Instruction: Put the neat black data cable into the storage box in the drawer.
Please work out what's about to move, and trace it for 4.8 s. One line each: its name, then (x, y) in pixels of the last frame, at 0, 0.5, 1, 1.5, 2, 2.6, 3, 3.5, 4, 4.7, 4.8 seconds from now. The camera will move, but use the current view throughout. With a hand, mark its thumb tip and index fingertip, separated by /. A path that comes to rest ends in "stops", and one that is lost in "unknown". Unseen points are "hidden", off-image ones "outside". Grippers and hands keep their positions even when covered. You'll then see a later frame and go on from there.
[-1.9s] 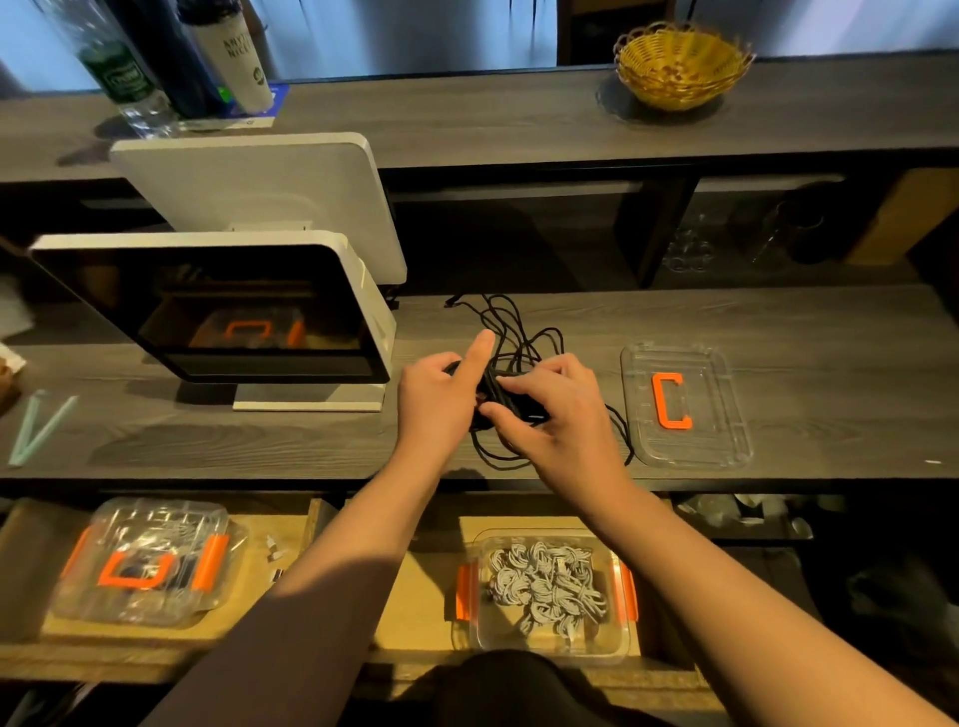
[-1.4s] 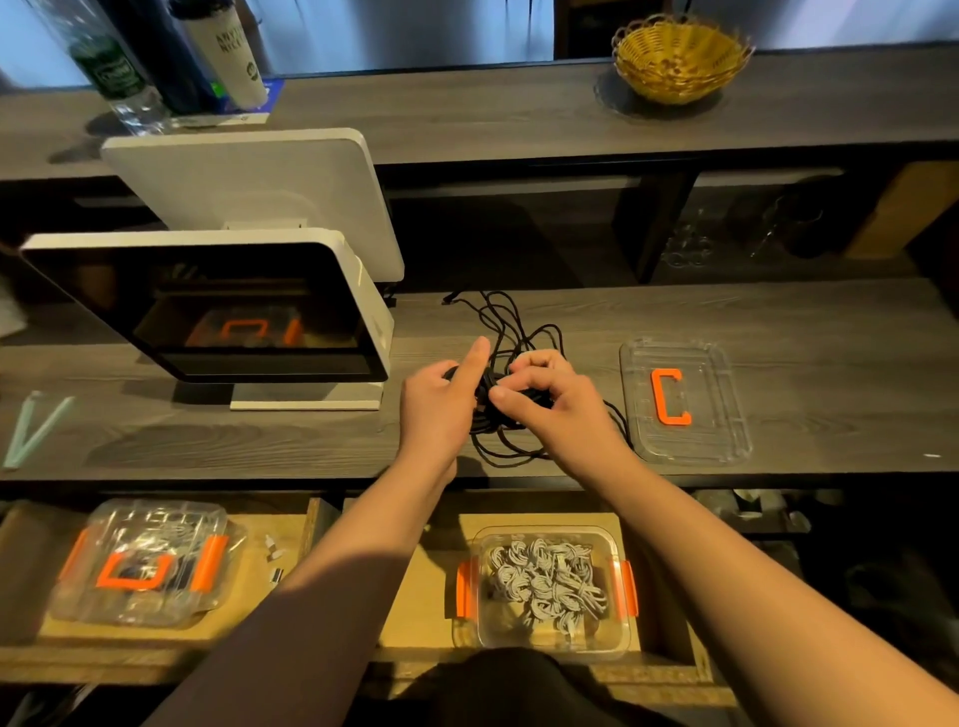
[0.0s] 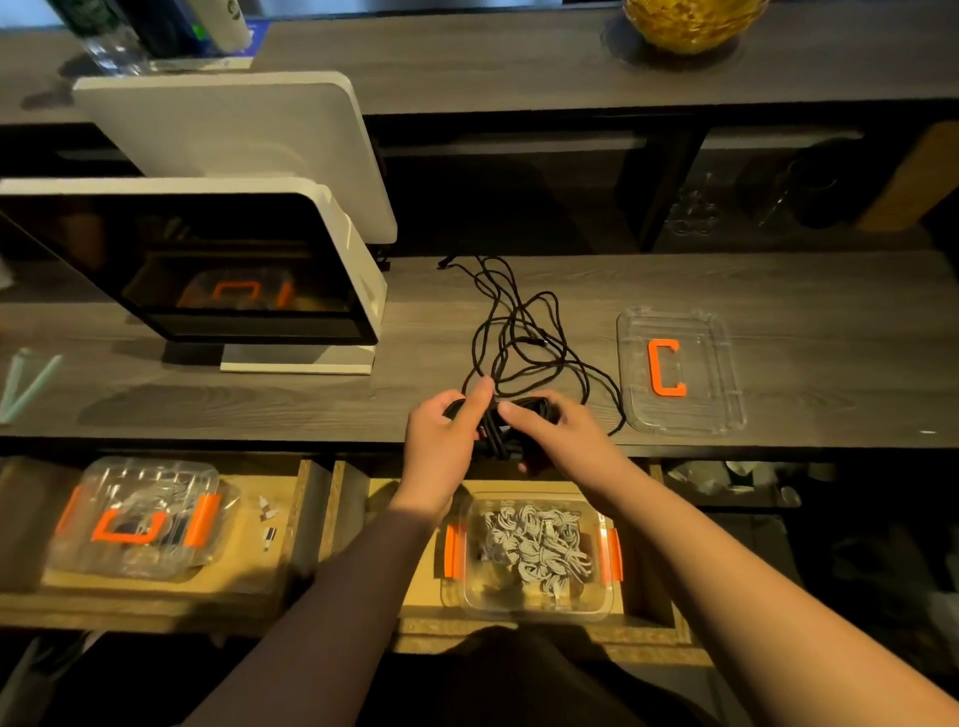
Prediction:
black data cable: (501, 424) (522, 525) (507, 571) stops
black data cable: (524, 336) (524, 336) (524, 336) (527, 338) (518, 349) (590, 415) (617, 461) (652, 504) (653, 489) (663, 543) (669, 549)
left hand: (484, 378)/(485, 397) (507, 530)/(503, 514) (479, 527)/(483, 521) (520, 424)/(522, 420) (447, 384)/(455, 374) (568, 345)/(573, 376) (483, 387)/(502, 437) (603, 329)/(604, 399) (575, 386)/(564, 441) (637, 357)/(664, 342) (593, 340)/(653, 328)
right hand: (501, 409)/(506, 410) (548, 513)/(543, 521) (540, 503)/(545, 505) (537, 423)/(531, 403) (577, 369)/(565, 377) (582, 388)/(577, 366) (685, 349)/(704, 409) (673, 355)/(657, 381) (716, 349)/(690, 333) (649, 401)/(644, 430) (645, 406)/(640, 442)

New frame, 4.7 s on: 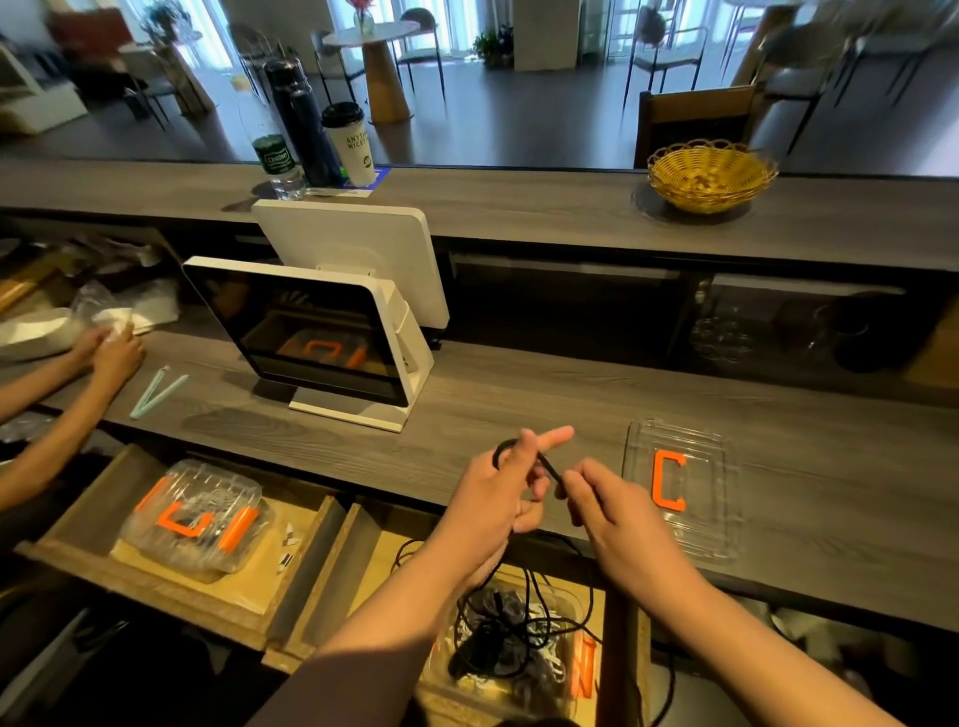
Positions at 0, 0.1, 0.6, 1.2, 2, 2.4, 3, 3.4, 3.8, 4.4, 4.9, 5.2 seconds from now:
black data cable: (517, 577) (521, 582) (505, 528) (508, 545) (484, 472) (477, 505) (507, 550) (512, 524) (501, 488) (459, 486) (513, 527) (502, 514)
left hand: (535, 431)/(575, 429) (508, 414)/(563, 415) (468, 401)/(517, 398) (527, 433)/(565, 518) (449, 412)/(501, 398) (434, 431)/(475, 420) (528, 441)/(563, 521) (539, 480)/(575, 492) (501, 442)/(542, 442) (440, 413)/(469, 401) (540, 450)/(563, 497) (526, 477)/(552, 486)
right hand: (563, 476)/(556, 499) (557, 479)/(550, 509) (504, 527)/(499, 527) (512, 494)/(512, 479) (540, 497)/(530, 519) (491, 550)/(504, 582) (513, 500)/(511, 489) (562, 444)/(560, 462) (554, 463)/(547, 478) (486, 557)/(491, 577) (515, 482)/(520, 468) (536, 450)/(536, 466)

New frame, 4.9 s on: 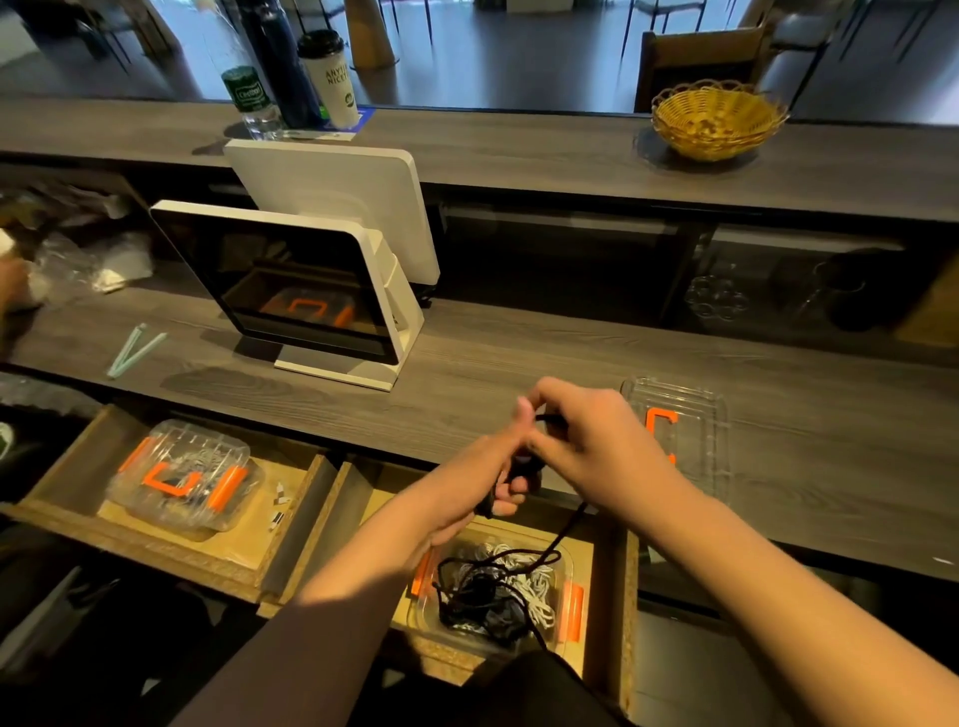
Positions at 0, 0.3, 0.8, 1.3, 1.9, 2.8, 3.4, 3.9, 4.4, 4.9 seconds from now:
black data cable: (509, 477) (498, 464) (416, 432) (466, 426) (510, 481) (445, 411) (503, 492) (492, 477) (428, 425) (443, 422)
left hand: (539, 398)/(561, 447) (523, 427)/(549, 437) (374, 392)/(416, 372) (480, 392)/(508, 400) (540, 441)/(537, 502) (421, 363)/(452, 351) (536, 438)/(545, 488) (504, 432)/(540, 441) (392, 374)/(445, 362) (402, 376)/(449, 360)
right hand: (512, 432)/(517, 417) (534, 400)/(533, 416) (498, 482)/(507, 527) (479, 504)/(493, 525) (534, 434)/(530, 434) (482, 502)/(488, 526) (502, 456)/(516, 446) (525, 461)/(517, 435) (530, 483)/(526, 482) (496, 485)/(509, 515)

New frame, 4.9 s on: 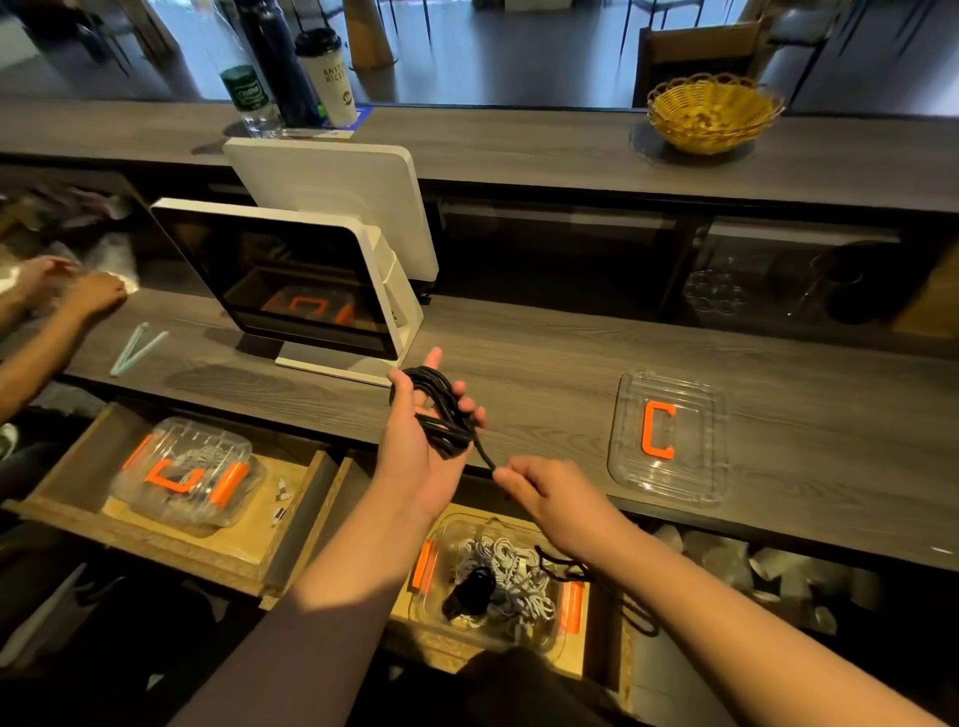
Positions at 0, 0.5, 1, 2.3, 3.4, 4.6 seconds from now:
black data cable: (441, 412) (472, 416) (499, 505) (450, 422) (457, 446) (487, 480)
left hand: (400, 367)/(446, 351) (494, 392)/(497, 429) (532, 492)/(511, 528) (469, 389)/(496, 400) (426, 402)/(478, 388) (521, 442)/(536, 472)
right hand: (493, 474)/(506, 503) (484, 490)/(488, 503) (493, 464)/(509, 458) (469, 490)/(482, 515) (508, 434)/(507, 463) (507, 415)/(527, 423)

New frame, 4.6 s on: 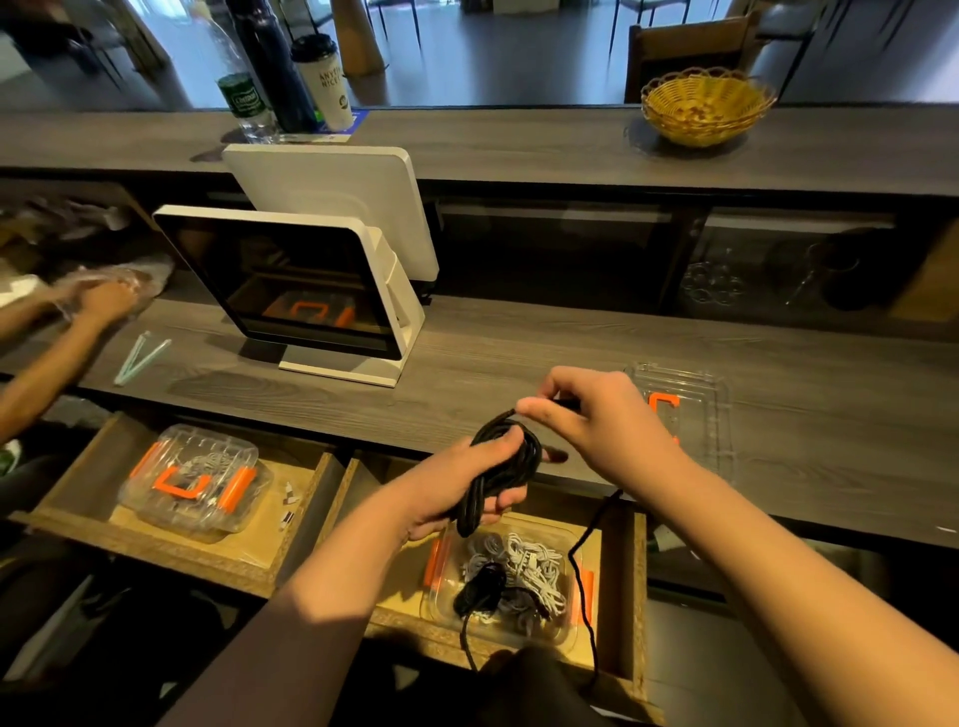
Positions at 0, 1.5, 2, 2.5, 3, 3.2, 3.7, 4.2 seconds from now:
black data cable: (499, 469) (516, 462) (542, 437) (545, 441) (540, 452) (549, 448) (504, 408) (544, 472)
left hand: (532, 430)/(545, 462) (552, 423)/(553, 452) (533, 385)/(553, 401) (549, 414)/(556, 423) (566, 395)/(535, 439) (560, 399)/(522, 445) (475, 362)/(487, 386) (539, 402)/(519, 443)
right hand: (517, 404)/(536, 412) (523, 414)/(530, 406) (532, 401)/(513, 399) (520, 484)/(520, 460) (527, 503)/(536, 479) (517, 478)/(522, 446) (523, 461)/(526, 496) (533, 443)/(544, 445)

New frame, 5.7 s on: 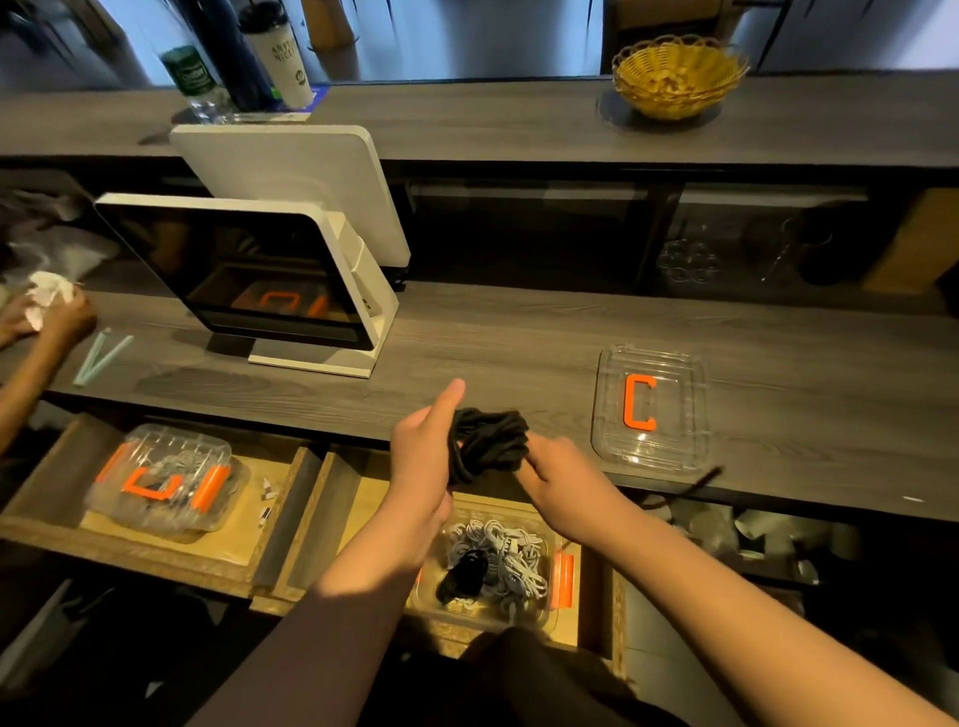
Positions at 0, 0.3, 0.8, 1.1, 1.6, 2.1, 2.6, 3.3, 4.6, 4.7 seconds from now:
black data cable: (479, 442) (459, 411) (495, 479) (476, 442) (479, 423) (479, 413) (479, 382) (497, 408) (532, 429) (534, 432)
left hand: (464, 384)/(478, 413) (416, 372)/(427, 413) (495, 402)/(489, 455) (480, 398)/(485, 416) (459, 389)/(451, 427) (452, 380)/(454, 427) (445, 346)/(452, 391) (500, 395)/(514, 365) (521, 409)/(535, 397) (526, 411)/(540, 398)
right hand: (503, 454)/(500, 472) (450, 500)/(469, 521) (514, 418)/(519, 419) (513, 479)/(491, 465) (482, 482)/(476, 470) (476, 463)/(476, 462) (492, 421)/(491, 423) (523, 367)/(504, 333) (561, 420)/(539, 406) (567, 428)/(538, 417)

